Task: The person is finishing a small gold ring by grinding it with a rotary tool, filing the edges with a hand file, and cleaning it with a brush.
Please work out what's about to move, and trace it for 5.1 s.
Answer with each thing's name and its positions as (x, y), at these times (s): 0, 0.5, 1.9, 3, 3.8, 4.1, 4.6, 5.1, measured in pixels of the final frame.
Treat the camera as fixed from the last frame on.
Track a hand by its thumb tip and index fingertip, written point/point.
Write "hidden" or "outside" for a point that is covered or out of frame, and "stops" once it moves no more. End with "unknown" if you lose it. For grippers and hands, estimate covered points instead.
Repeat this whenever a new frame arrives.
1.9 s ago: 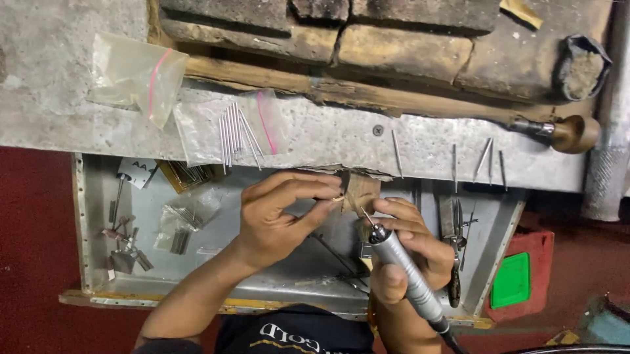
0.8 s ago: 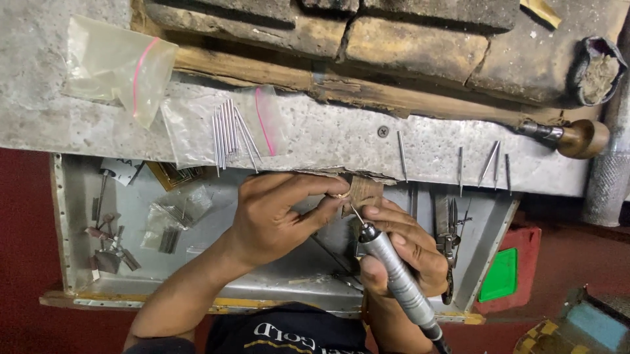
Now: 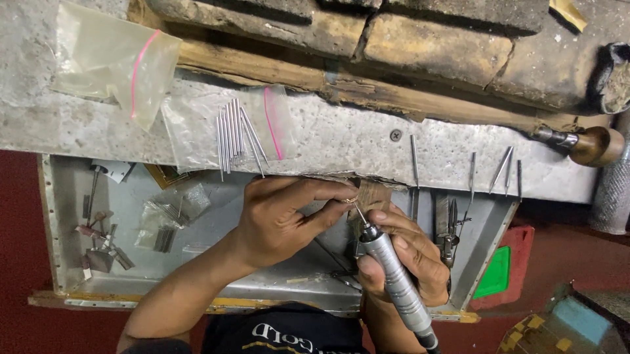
right hand: (368, 268)/(400, 245) (372, 271)/(402, 246) (369, 270)/(399, 246) (371, 271)/(400, 239) (375, 275)/(392, 236) (370, 275)/(396, 237) (369, 273)/(396, 241) (369, 276)/(383, 245)

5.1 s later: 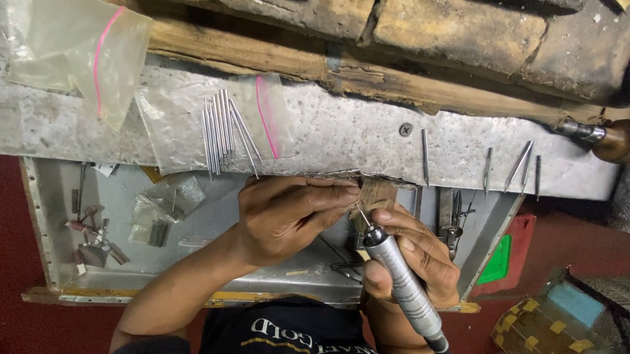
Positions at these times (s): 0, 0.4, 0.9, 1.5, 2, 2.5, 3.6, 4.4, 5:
left hand: (349, 202)/(350, 192) (350, 202)/(352, 192) (348, 203)/(348, 193) (351, 204)/(347, 201) (352, 206)/(347, 202) (350, 204)/(346, 201) (349, 204)/(347, 201) (352, 211)/(347, 206) (354, 209)/(348, 206)
right hand: (374, 279)/(388, 245) (376, 275)/(404, 242) (385, 278)/(406, 240) (376, 275)/(392, 247) (376, 273)/(405, 246) (374, 273)/(396, 240) (374, 275)/(402, 241) (386, 260)/(389, 232) (382, 273)/(402, 249)

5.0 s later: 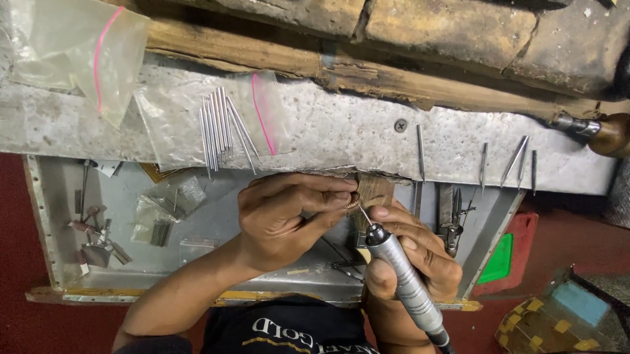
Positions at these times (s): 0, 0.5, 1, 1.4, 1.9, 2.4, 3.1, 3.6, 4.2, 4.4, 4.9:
right hand: (380, 269)/(399, 244) (379, 268)/(400, 242) (376, 271)/(397, 241) (378, 269)/(398, 239) (378, 269)/(389, 236) (378, 274)/(397, 238) (382, 274)/(398, 242) (381, 271)/(399, 239) (381, 268)/(400, 238) (379, 266)/(390, 231) (380, 270)/(397, 242)

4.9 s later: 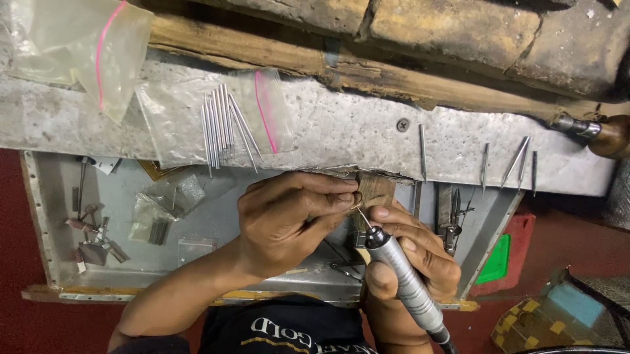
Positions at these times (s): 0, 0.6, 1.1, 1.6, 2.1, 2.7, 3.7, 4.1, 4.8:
small gold ring: (356, 200) (357, 209) (367, 297) (380, 278) (375, 265) (375, 266) (350, 212) (350, 212) (341, 202)
silver rotary tool handpiece: (405, 278) (425, 287) (443, 287) (448, 316) (440, 304) (443, 310) (402, 292) (397, 290) (413, 287)
left hand: (352, 205)/(347, 206) (355, 214)/(350, 205) (359, 298)/(365, 251) (377, 292)/(379, 264) (371, 264)/(373, 256) (373, 269)/(374, 256) (351, 208)/(343, 202) (353, 206)/(341, 205) (344, 210)/(343, 190)
right hand: (380, 270)/(397, 242) (414, 302)/(437, 259) (441, 263)/(415, 238) (392, 282)/(442, 306) (392, 264)/(435, 291) (391, 268)/(440, 299) (390, 285)/(403, 254) (383, 282)/(394, 255) (405, 287)/(418, 254)

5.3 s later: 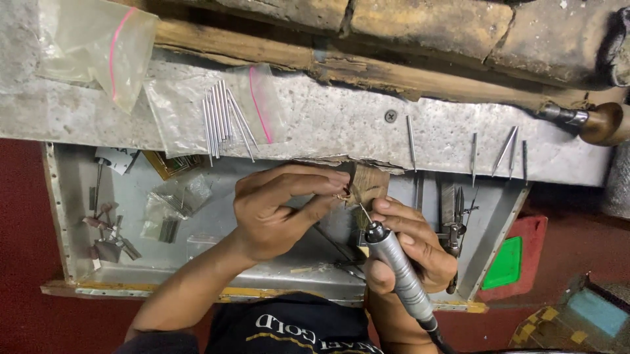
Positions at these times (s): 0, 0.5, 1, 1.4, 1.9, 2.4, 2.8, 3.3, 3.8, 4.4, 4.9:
left hand: (341, 197)/(338, 187) (352, 198)/(338, 190) (349, 209)/(334, 196) (348, 204)/(340, 195) (344, 204)/(336, 196) (343, 202)/(334, 198) (343, 204)/(334, 198) (344, 201)/(335, 197) stops
right hand: (380, 274)/(408, 242) (378, 266)/(403, 241) (391, 272)/(413, 241) (382, 266)/(404, 241) (380, 267)/(398, 239) (377, 263)/(392, 235) (377, 265)/(393, 234) (379, 266)/(394, 234) (376, 262)/(386, 233) (378, 265)/(393, 236) (378, 263)/(389, 232)

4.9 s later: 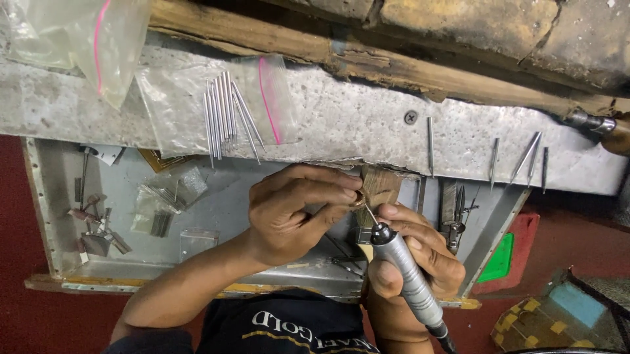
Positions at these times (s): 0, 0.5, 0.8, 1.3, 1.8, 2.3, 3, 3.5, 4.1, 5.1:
left hand: (353, 202)/(347, 197) (355, 206)/(353, 199) (357, 206)/(354, 199) (357, 205)/(352, 200) (356, 203)/(350, 204) (355, 207)/(350, 204) (355, 206)/(347, 205) stops
right hand: (388, 269)/(399, 236) (387, 274)/(406, 243) (387, 274)/(403, 243) (381, 269)/(401, 239) (380, 271)/(401, 241) (385, 274)/(405, 242) (383, 275)/(402, 242) (387, 273)/(407, 243) (407, 248)/(387, 235) (383, 276)/(396, 243)

